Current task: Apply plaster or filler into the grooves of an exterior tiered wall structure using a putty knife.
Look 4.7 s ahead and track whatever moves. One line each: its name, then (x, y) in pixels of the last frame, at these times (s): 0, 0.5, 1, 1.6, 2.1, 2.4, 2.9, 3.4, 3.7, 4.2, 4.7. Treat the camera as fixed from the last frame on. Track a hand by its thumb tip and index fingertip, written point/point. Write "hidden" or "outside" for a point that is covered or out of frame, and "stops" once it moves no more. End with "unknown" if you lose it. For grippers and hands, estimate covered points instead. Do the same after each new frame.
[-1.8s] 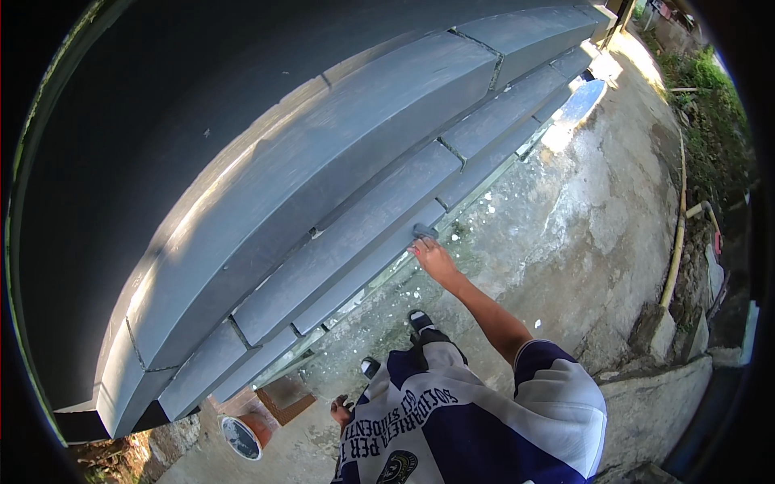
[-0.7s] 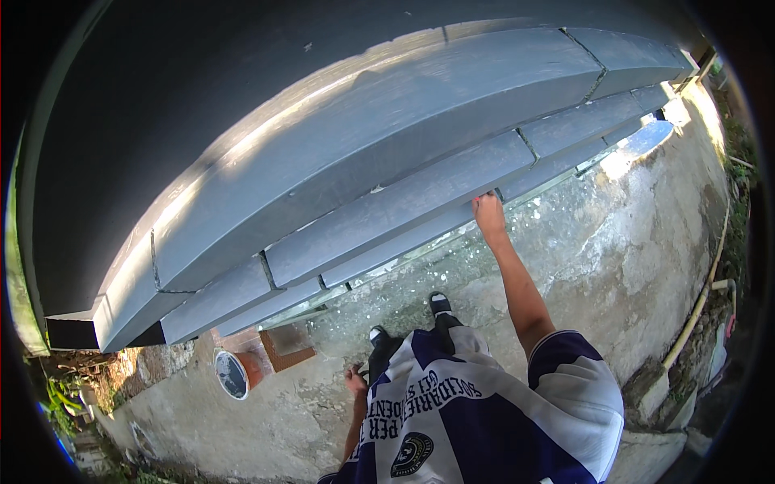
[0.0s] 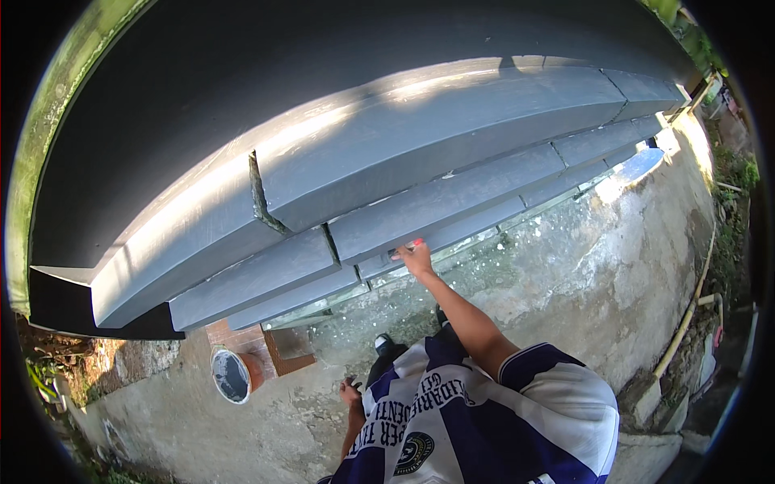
paint brush coated in gray: (401, 252) (425, 243) (395, 253) (379, 259) (437, 237) (355, 272) (434, 230) (437, 239) (507, 201) (419, 234) (499, 201)
left hand: (343, 379)/(347, 376) (340, 378)/(343, 375) (325, 369)/(329, 366) (335, 378)/(338, 375) (335, 365)/(338, 362) (329, 332)/(330, 326) (323, 334)/(321, 326) (348, 337)/(344, 326) (347, 344)/(343, 333) (371, 332)/(369, 322) (371, 336)/(369, 328)
right hand: (397, 245)/(399, 246) (412, 253)/(410, 247) (407, 266)/(396, 260) (389, 272)/(387, 268) (430, 249)/(431, 245) (359, 275)/(363, 275) (425, 238)/(425, 233) (439, 232)/(441, 242) (495, 206)/(497, 210) (417, 239)/(420, 241) (495, 206)/(495, 208)

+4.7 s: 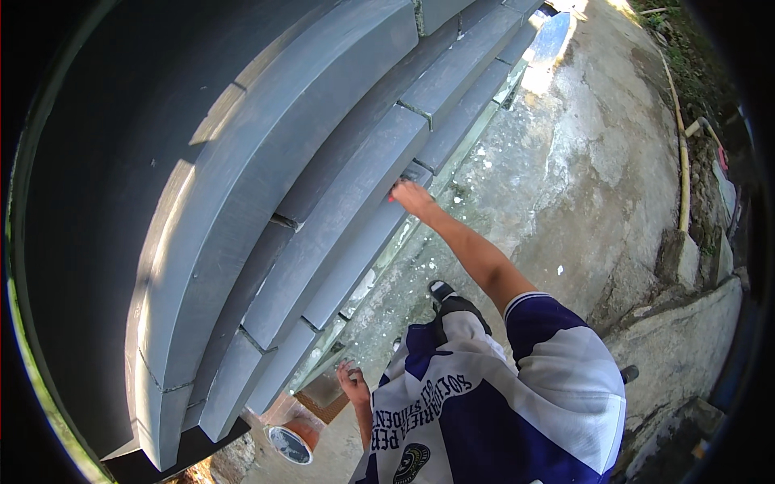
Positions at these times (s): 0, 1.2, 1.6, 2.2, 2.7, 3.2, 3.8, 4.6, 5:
paint brush coated in gray: (401, 184) (403, 238) (435, 201) (421, 224) (367, 244) (380, 232) (352, 266) (381, 217) (332, 401)
cigarette: hidden hidden hidden hidden hidden hidden (389, 386) (425, 419) (478, 454)
left hand: (358, 371)/(353, 364) (354, 380)/(349, 373) (353, 383)/(349, 376) (356, 382)/(352, 374) (355, 386)/(350, 380) (359, 387)/(355, 381) (392, 383)/(386, 379) (428, 418)/(422, 415) (478, 451)/(472, 450)
right hand: (400, 192)/(401, 193) (421, 246)/(418, 240) (446, 216)/(444, 215) (435, 226)/(434, 225) (355, 264)/(361, 260) (391, 211)/(400, 215) (351, 284)/(350, 278) (372, 238)/(375, 231) (326, 394)/(327, 388)

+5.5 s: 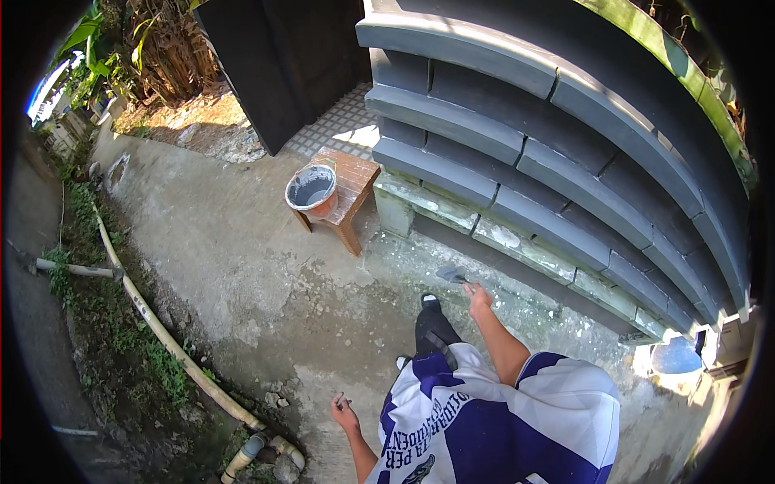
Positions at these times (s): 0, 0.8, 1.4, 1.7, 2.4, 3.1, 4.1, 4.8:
paint brush coated in gray: (455, 277) (529, 252) (511, 244) (525, 245) (581, 271) (575, 274) (461, 286) (409, 298)
cigarette: (341, 399) (330, 342) (336, 293) (331, 284) (339, 272) (354, 255) (383, 262) (306, 337)
left hand: (345, 402)/(343, 396) (333, 343)/(333, 338) (333, 293)/(335, 289) (331, 284)/(332, 281) (339, 273)/(342, 270) (351, 259)/(354, 256) (380, 263)/(384, 263) (308, 338)/(310, 334)
right hand: (475, 282)/(473, 285) (514, 256)/(524, 254) (504, 260)/(512, 253) (507, 249)/(519, 250) (569, 278)/(574, 276) (570, 286)/(574, 281) (461, 294)/(462, 298) (412, 306)/(411, 315)

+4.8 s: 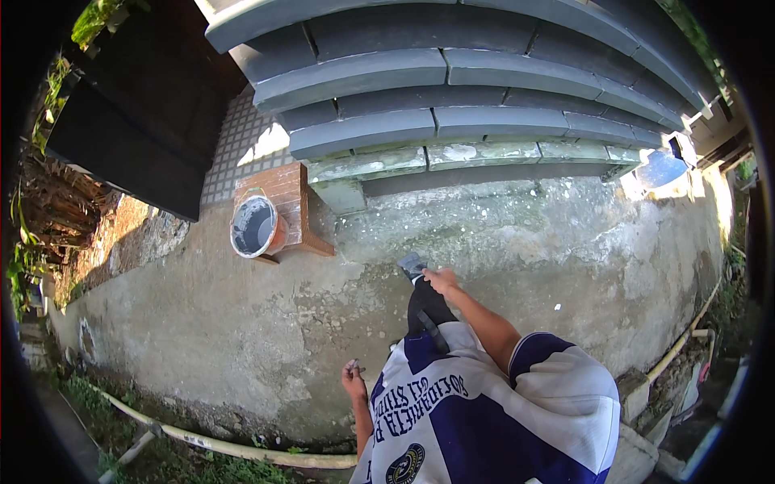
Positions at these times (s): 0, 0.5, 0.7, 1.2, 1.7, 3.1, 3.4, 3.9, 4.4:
paint brush coated in gray: (415, 266) (363, 293) (322, 290) (262, 228) (260, 236) (258, 243) (258, 245) (260, 238) (265, 241)
cigarette: (354, 365) (343, 407) (330, 403) (256, 341) hidden hidden hidden hidden hidden
left hand: (356, 366)/(355, 361) (344, 406)/(341, 403) (330, 402)/(327, 399) (258, 339)/(257, 336) (239, 276)/(239, 274) (249, 265)/(251, 265) (248, 265)/(250, 266) (248, 266)/(249, 268) (243, 277)/(245, 280)
right hand: (424, 271)/(428, 279) (373, 297)/(378, 301) (336, 292)/(339, 292) (265, 226)/(270, 223) (258, 239)/(264, 240) (255, 244)/(260, 243) (256, 245)/(261, 244) (258, 240)/(262, 242) (267, 249)/(267, 250)

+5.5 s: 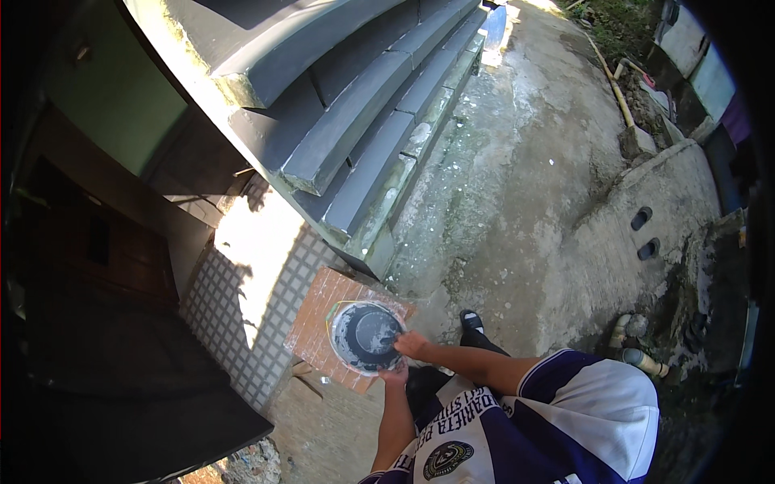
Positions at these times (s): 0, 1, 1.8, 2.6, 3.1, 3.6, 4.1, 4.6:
paint brush coated in gray: (392, 342) (519, 218) (538, 165) (471, 88) (451, 80) (457, 88) (451, 78) (454, 92)
left hand: (375, 368)/(392, 357) (411, 359)/(408, 359) (430, 192)/(429, 194) (457, 183)/(453, 186) (482, 195)/(477, 199) (446, 203)/(445, 209) (448, 224)/(448, 230) (443, 208)/(440, 212)
right hand: (398, 349)/(392, 343) (526, 239)/(523, 234) (546, 173)/(542, 179) (478, 95)/(475, 93) (457, 89)/(456, 84) (464, 98)/(460, 92) (456, 88)/(455, 84) (461, 100)/(459, 95)

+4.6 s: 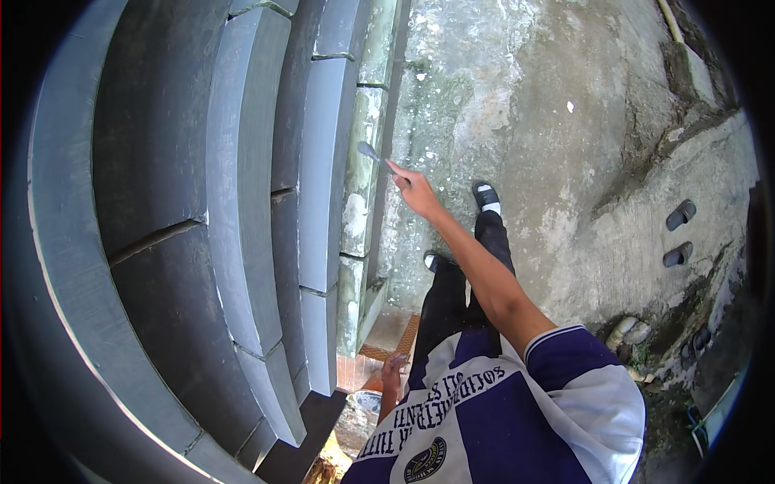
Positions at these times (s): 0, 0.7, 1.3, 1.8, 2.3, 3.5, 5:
paint brush coated in gray: (377, 157) (363, 179) (356, 168) (359, 201) (349, 235) (353, 240) (359, 259)
left hand: (399, 360)/(400, 355) (413, 365)/(415, 361) (419, 375)/(422, 372) (402, 370)/(405, 366) (388, 374)/(390, 372) (412, 352)/(413, 343) (412, 374)/(409, 366)
right hand: (394, 177)/(388, 160) (388, 189)/(381, 171) (376, 188)/(370, 171) (378, 223)/(372, 205) (375, 245)/(366, 230) (374, 247)/(371, 233) (363, 268)/(363, 265)

